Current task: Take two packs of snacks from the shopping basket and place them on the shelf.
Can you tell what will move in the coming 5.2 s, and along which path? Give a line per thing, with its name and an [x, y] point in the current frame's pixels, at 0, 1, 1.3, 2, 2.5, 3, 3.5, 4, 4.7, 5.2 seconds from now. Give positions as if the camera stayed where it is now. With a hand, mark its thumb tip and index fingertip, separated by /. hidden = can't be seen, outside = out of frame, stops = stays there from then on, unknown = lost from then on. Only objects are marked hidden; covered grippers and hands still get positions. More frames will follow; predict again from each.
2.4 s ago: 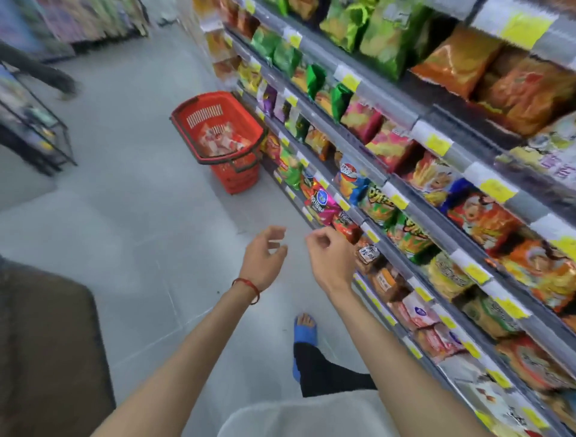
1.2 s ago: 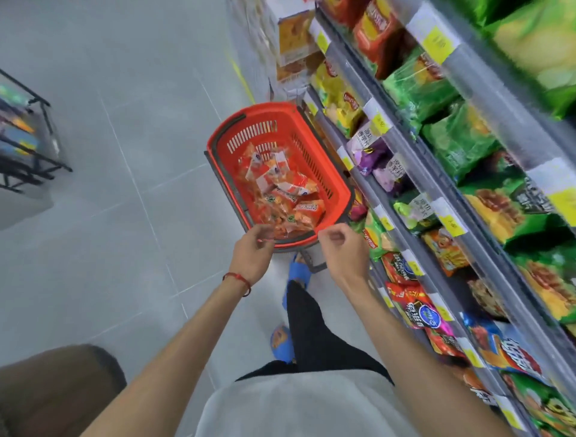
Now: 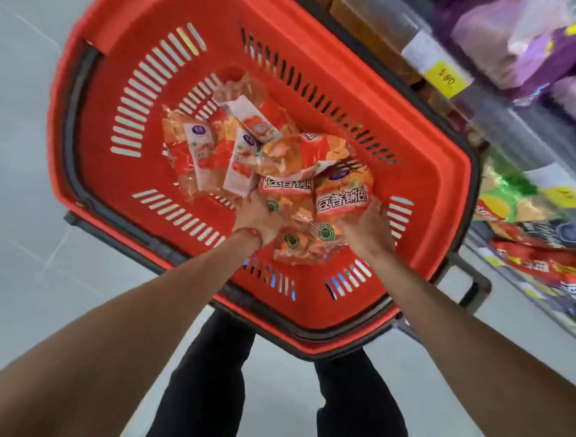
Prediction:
orange rice cracker pack: [288, 180] [296, 265] [337, 401] hidden hidden hidden hidden hidden hidden hidden
orange rice cracker pack: [342, 203] [408, 313] outside hidden hidden hidden hidden hidden hidden hidden
left hand: [292, 204]/[258, 180] [289, 291]/[253, 250] [306, 423]/[277, 331] unknown
right hand: [334, 219]/[372, 198] [372, 334]/[425, 279] outside unknown

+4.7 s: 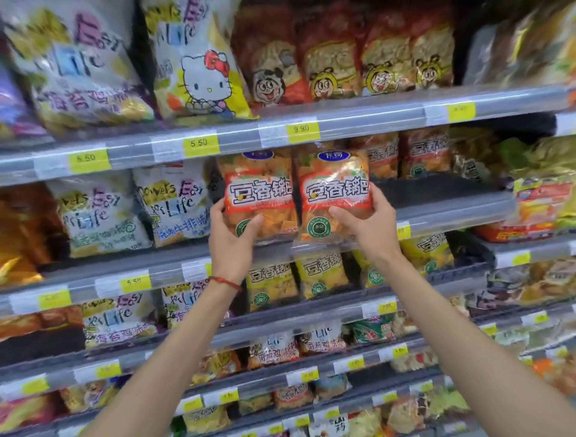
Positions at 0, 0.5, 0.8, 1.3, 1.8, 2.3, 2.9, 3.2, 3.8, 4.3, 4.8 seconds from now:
orange rice cracker pack: [259, 194] [265, 183] [261, 183] [259, 185] [260, 182] [260, 182] hidden hidden hidden hidden hidden
orange rice cracker pack: [334, 194] [318, 178] [318, 177] [317, 177] [317, 175] [317, 175] hidden hidden hidden hidden hidden
left hand: [261, 214]/[227, 197] [268, 199]/[251, 184] [265, 199]/[246, 187] [257, 203]/[234, 184] [263, 226]/[248, 209] outside outside outside outside outside outside
right hand: [330, 209]/[355, 183] [317, 187]/[332, 161] [319, 187]/[336, 163] [316, 187]/[343, 170] [299, 216]/[313, 191] outside/[91, 431] outside outside outside outside outside

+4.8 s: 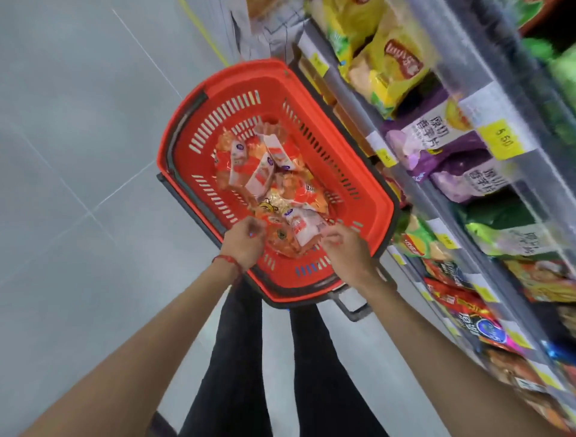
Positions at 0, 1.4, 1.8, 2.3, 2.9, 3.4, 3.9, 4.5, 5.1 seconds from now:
orange rice cracker pack: [279, 234] hidden [276, 238] [272, 239] [332, 301] outside outside outside hidden
orange rice cracker pack: [307, 225] [307, 200] [320, 209] [326, 222] [372, 361] outside outside outside hidden
right hand: [326, 239]/[320, 232] [303, 200]/[323, 209] [321, 218]/[339, 218] [326, 232]/[351, 231] [371, 371]/[401, 371] outside outside outside unknown

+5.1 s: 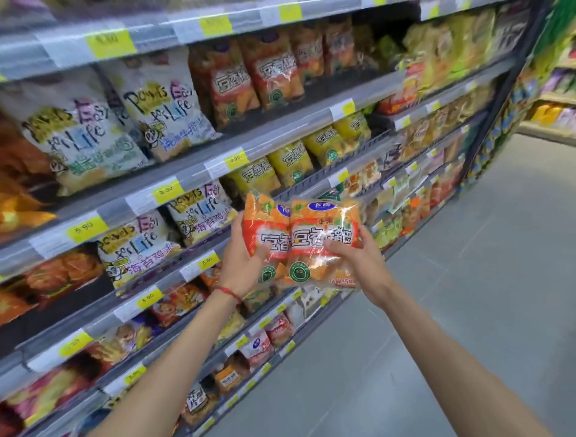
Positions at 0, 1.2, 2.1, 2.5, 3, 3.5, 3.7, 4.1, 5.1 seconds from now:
orange rice cracker pack: [267, 241] [278, 96] [243, 88] [257, 79] [257, 79] hidden hidden hidden hidden
orange rice cracker pack: [324, 243] [331, 86] [300, 70] [310, 62] [310, 62] hidden hidden hidden hidden
left hand: [272, 241]/[248, 210] [273, 101]/[256, 90] [233, 92]/[213, 80] [256, 97]/[230, 93] [285, 206]/[275, 190] outside outside outside unknown
right hand: [322, 245]/[336, 223] [330, 92]/[326, 83] [300, 74]/[297, 59] [320, 83]/[321, 66] [316, 174]/[304, 165] [229, 424]/[210, 430] outside outside unknown

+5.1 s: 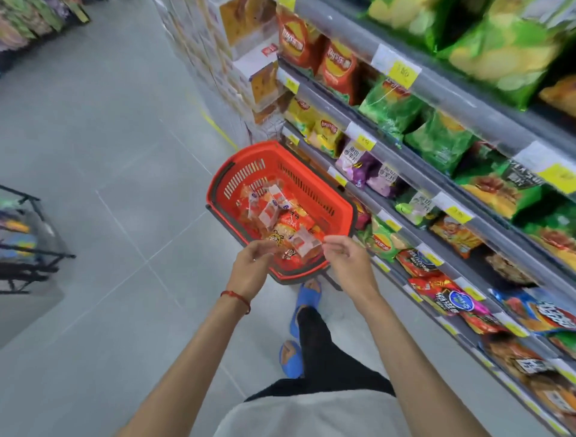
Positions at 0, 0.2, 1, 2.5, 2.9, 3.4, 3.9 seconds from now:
orange rice cracker pack: [252, 204] [252, 204] [252, 204] [262, 207] [265, 201] [274, 194] [300, 232]
orange rice cracker pack: [268, 214] [268, 214] [268, 214] [281, 220] [288, 218] [305, 218] [328, 279]
left hand: [271, 257]/[277, 247] [262, 219]/[265, 214] [237, 197]/[239, 196] [270, 214]/[257, 206] [274, 208]/[262, 201] [284, 204]/[269, 190] [289, 243]/[296, 217]
right hand: [327, 246]/[323, 240] [312, 213]/[308, 208] [262, 206]/[262, 206] [270, 218]/[286, 222] [280, 218]/[291, 218] [289, 216]/[309, 214] [304, 280]/[331, 280]

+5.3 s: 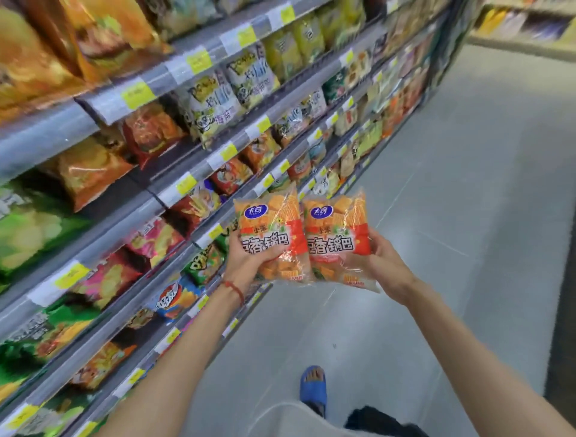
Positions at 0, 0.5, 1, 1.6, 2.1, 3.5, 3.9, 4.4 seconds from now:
orange rice cracker pack: [272, 238] [317, 130] [383, 41] outside outside outside outside outside
orange rice cracker pack: [338, 240] [389, 118] [445, 24] outside outside outside outside outside
left hand: [286, 249]/[256, 231] [332, 138]/[294, 126] [401, 49]/[355, 37] outside outside outside outside outside
right hand: [339, 260]/[342, 233] [383, 142]/[385, 123] [433, 50]/[433, 36] outside outside outside outside outside

